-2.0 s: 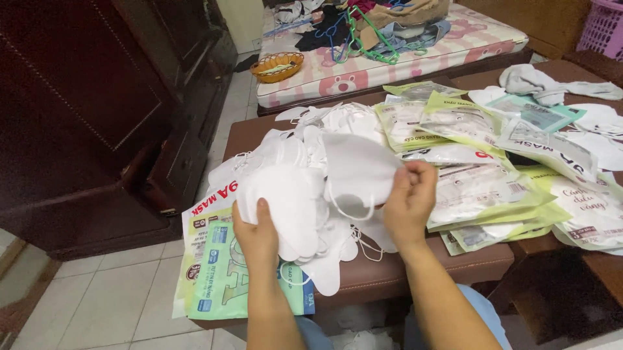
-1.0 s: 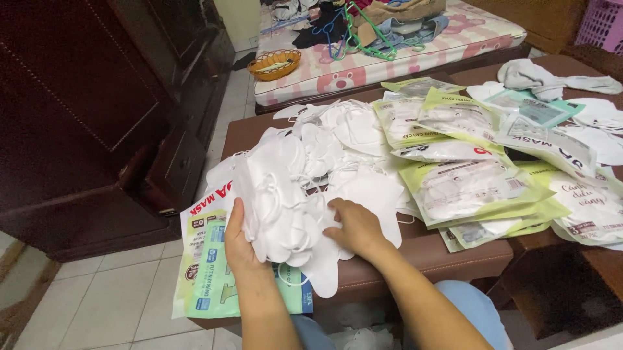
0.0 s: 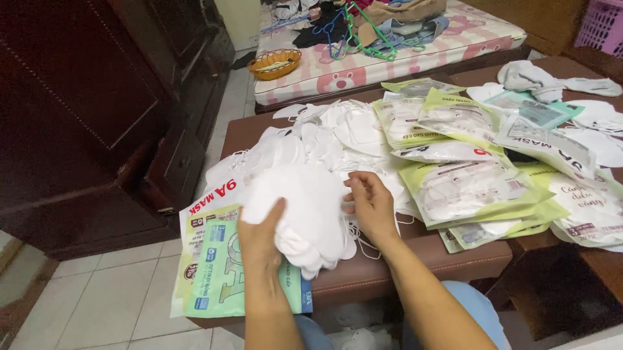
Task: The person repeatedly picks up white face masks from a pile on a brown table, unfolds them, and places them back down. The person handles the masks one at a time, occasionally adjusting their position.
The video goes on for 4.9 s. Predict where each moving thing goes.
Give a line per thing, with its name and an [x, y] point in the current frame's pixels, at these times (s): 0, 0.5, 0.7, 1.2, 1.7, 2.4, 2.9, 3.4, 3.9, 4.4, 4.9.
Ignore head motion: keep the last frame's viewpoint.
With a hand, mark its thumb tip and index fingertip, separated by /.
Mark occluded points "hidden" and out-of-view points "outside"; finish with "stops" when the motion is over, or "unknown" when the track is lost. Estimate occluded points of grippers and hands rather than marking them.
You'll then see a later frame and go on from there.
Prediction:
stack of white face masks: [297, 216] [262, 200] [258, 204] [300, 210] [308, 211] [318, 242] [323, 238] hidden hidden hidden hidden
white face mask: [297, 204] [262, 191] [257, 195] hidden hidden hidden hidden hidden hidden hidden hidden
white face mask: hidden [331, 209] [346, 168] [298, 200] [304, 199] hidden hidden hidden hidden hidden hidden
white face mask: hidden hidden hidden hidden hidden [344, 208] [332, 209] [329, 228] [323, 222] [324, 226] [334, 217]
left hand: [286, 199]/[263, 194] [243, 199]/[232, 197] [251, 195]/[234, 193] [307, 201]/[276, 186] [299, 203]/[278, 188] [304, 210]/[313, 212] [290, 193]/[304, 197] [278, 188]/[296, 190] [284, 187]/[304, 188] [292, 195]/[300, 192] [298, 193]/[304, 190]
right hand: [351, 185]/[349, 179] [338, 204]/[343, 188] [370, 175]/[378, 166] [327, 206]/[333, 195] [371, 196]/[375, 165] [373, 173]/[380, 164] [366, 177]/[367, 170] [339, 201]/[343, 188] [339, 195]/[354, 177] [331, 198]/[343, 186] [354, 185]/[353, 175]

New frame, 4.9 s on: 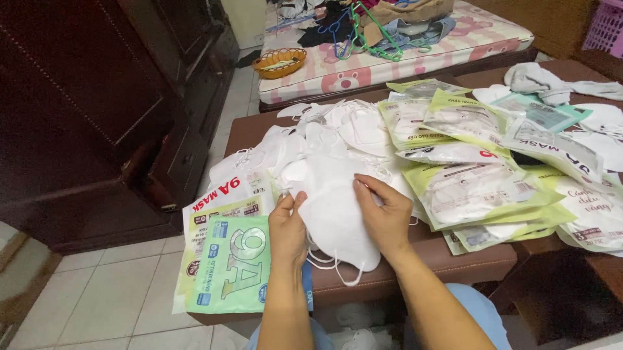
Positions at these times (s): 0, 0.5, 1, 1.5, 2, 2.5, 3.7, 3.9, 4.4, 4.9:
stack of white face masks: hidden hidden [319, 224] [319, 224] [337, 230] [336, 228] [317, 221] [318, 226] [319, 234] [322, 246]
white face mask: [338, 216] [335, 219] [385, 273] [363, 211] [347, 215] [341, 216] [316, 208] [315, 211] hidden hidden
white face mask: hidden hidden hidden hidden hidden hidden [359, 168] [360, 201] [326, 235] [306, 204]
left hand: [302, 191]/[308, 189] [303, 192]/[310, 189] [260, 186]/[311, 197] [301, 196]/[307, 198] [320, 203]/[304, 170] [315, 204]/[310, 204] [296, 197]/[292, 192] [297, 200]/[288, 197] [343, 227]/[343, 208] [287, 207]/[298, 192]
right hand: [358, 184]/[357, 174] [357, 186]/[360, 182] [367, 224]/[355, 225] [393, 170]/[394, 158] [387, 179]/[381, 156] [377, 182]/[371, 162] [389, 176]/[383, 171] [393, 179]/[375, 183] [335, 213]/[339, 173] [368, 216]/[360, 199]

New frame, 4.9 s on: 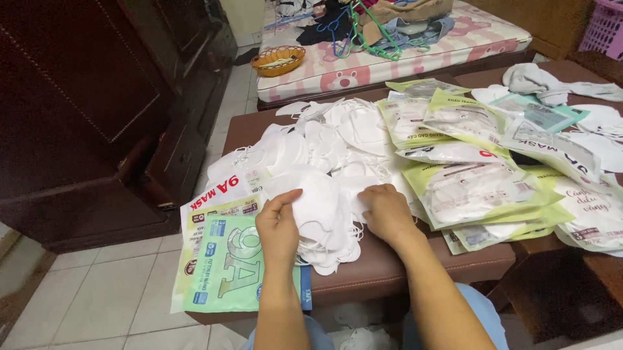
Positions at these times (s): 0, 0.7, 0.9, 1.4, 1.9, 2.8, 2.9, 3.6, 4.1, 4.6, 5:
stack of white face masks: hidden [303, 205] [311, 212] [272, 194] [267, 193] [313, 224] [312, 224] [294, 206] [302, 205] [271, 201] [283, 202]
white face mask: [362, 192] [377, 172] [347, 201] [272, 189] [265, 187] hidden hidden hidden hidden hidden hidden
white face mask: hidden hidden hidden [324, 215] [322, 217] [315, 218] [312, 216] [294, 200] hidden hidden hidden
white face mask: hidden hidden hidden hidden hidden hidden hidden [361, 168] [302, 195] [269, 194] [281, 193]
white face mask: hidden hidden hidden hidden hidden hidden hidden hidden hidden [328, 217] [360, 181]
left hand: [287, 205]/[299, 191] [289, 203]/[297, 188] [303, 197]/[311, 187] [256, 203]/[225, 178] [252, 203]/[255, 188] [283, 204]/[296, 210] [297, 201]/[299, 202] [274, 208]/[290, 196] [292, 195]/[290, 191] [253, 205]/[201, 184] [269, 215]/[287, 208]
right hand: [367, 215]/[360, 198] [410, 170]/[409, 166] [387, 180]/[378, 176] [339, 202]/[341, 188] [333, 223]/[336, 199] [337, 200]/[336, 194] [344, 186]/[341, 182] [373, 171]/[386, 149] [329, 201]/[334, 176] [331, 219]/[342, 192] [384, 173]/[388, 163]

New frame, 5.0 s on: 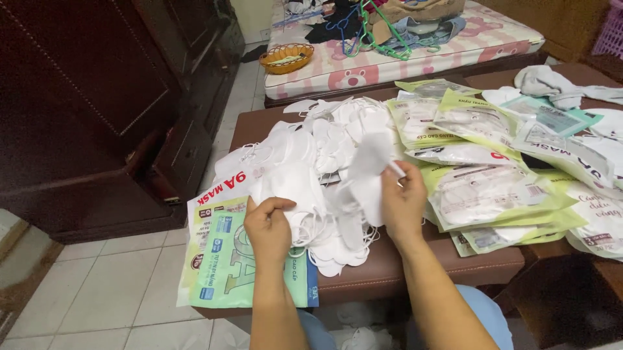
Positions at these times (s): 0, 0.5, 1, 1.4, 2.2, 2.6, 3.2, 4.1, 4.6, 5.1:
stack of white face masks: [290, 199] [325, 206] [307, 207] [311, 202] [313, 209] [308, 207] [326, 230] [275, 196] [284, 201] [296, 203]
white face mask: [368, 180] [333, 195] [310, 199] [309, 195] hidden hidden hidden hidden hidden hidden
white face mask: hidden hidden [369, 209] [366, 199] [313, 200] [308, 198] hidden hidden hidden hidden
white face mask: hidden [371, 255] [371, 255] [371, 255] [371, 255] [370, 245] [344, 239] [268, 196] [278, 199] [289, 204]
white face mask: hidden hidden hidden hidden hidden hidden hidden [343, 203] [359, 195] [368, 171]
left hand: [276, 212]/[294, 205] [294, 189]/[310, 192] [296, 190]/[299, 192] [302, 193]/[271, 181] [307, 195]/[299, 192] [302, 200]/[262, 172] [329, 213]/[341, 220] [262, 189]/[246, 184] [274, 188]/[260, 180] [288, 192]/[279, 181]
right hand: [392, 172]/[397, 163] [357, 187]/[367, 160] [373, 222]/[381, 188] [393, 190]/[386, 182] [365, 218]/[363, 184] [374, 222]/[370, 209] [352, 222]/[362, 210] [352, 221]/[353, 211] [344, 214]/[361, 186] [384, 174]/[383, 178]

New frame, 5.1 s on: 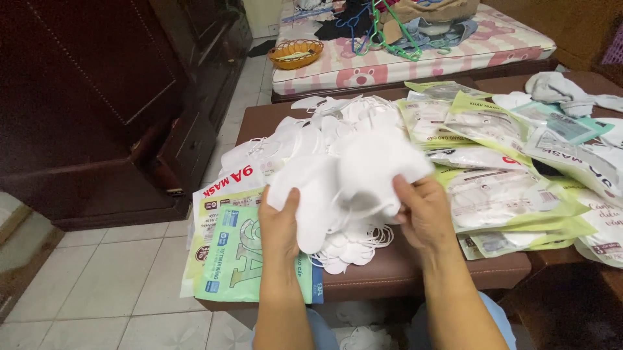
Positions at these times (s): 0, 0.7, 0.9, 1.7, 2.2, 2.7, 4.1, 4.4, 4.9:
stack of white face masks: [304, 199] [315, 202] [315, 202] [307, 202] [292, 193] [315, 207] [329, 206] [286, 194] [285, 195]
white face mask: [378, 170] [313, 192] [314, 193] hidden hidden hidden hidden hidden hidden
white face mask: hidden [365, 198] [365, 198] [305, 187] [287, 182] hidden hidden hidden hidden
white face mask: hidden hidden hidden hidden [342, 218] [331, 188] [329, 193] [283, 187] hidden
left hand: [297, 188]/[287, 176] [306, 187]/[296, 179] [309, 187]/[297, 178] [293, 187]/[286, 182] [274, 183]/[267, 174] [293, 181]/[292, 178] [310, 178]/[306, 179] [268, 179]/[261, 181] [272, 182]/[262, 180]
right hand: [394, 173]/[392, 177] [364, 211]/[379, 185] [371, 207]/[379, 185] [366, 185]/[367, 178] [344, 210]/[351, 190] [354, 199]/[364, 182] [366, 183]/[363, 181] [354, 188]/[353, 181] [353, 192]/[352, 187]

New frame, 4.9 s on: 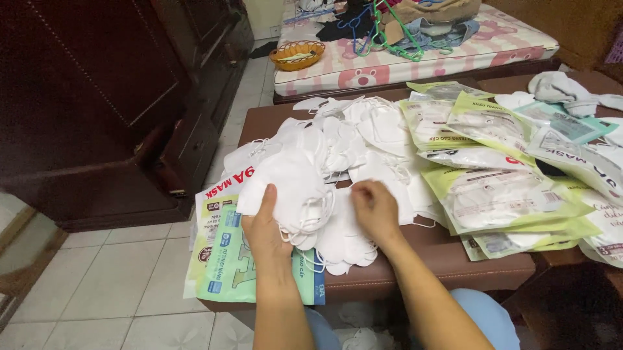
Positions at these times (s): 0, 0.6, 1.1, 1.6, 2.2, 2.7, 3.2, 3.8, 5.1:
stack of white face masks: [287, 196] [301, 201] [329, 214] [297, 202] [277, 191] [308, 199] [292, 196] [291, 196] [285, 195]
white face mask: [343, 222] [346, 201] [332, 207] [297, 197] [276, 190] hidden hidden hidden hidden
white face mask: hidden hidden hidden hidden [341, 222] [361, 190] [291, 194] [289, 194] hidden
white face mask: hidden hidden hidden hidden hidden hidden [352, 225] [356, 213] [283, 191]
left hand: [274, 184]/[264, 181] [280, 208]/[300, 201] [325, 191]/[323, 193] [281, 185]/[274, 185] [254, 185]/[249, 184] [298, 184]/[297, 183] [270, 183]/[263, 184] [277, 182]/[269, 183] [266, 181]/[260, 182]
right hand: [355, 193]/[354, 188] [365, 184]/[364, 181] [356, 189]/[357, 183] [331, 217]/[342, 187] [339, 203]/[346, 193] [383, 174]/[386, 172] [357, 194]/[365, 180] [373, 184]/[374, 170] [341, 217]/[351, 203]

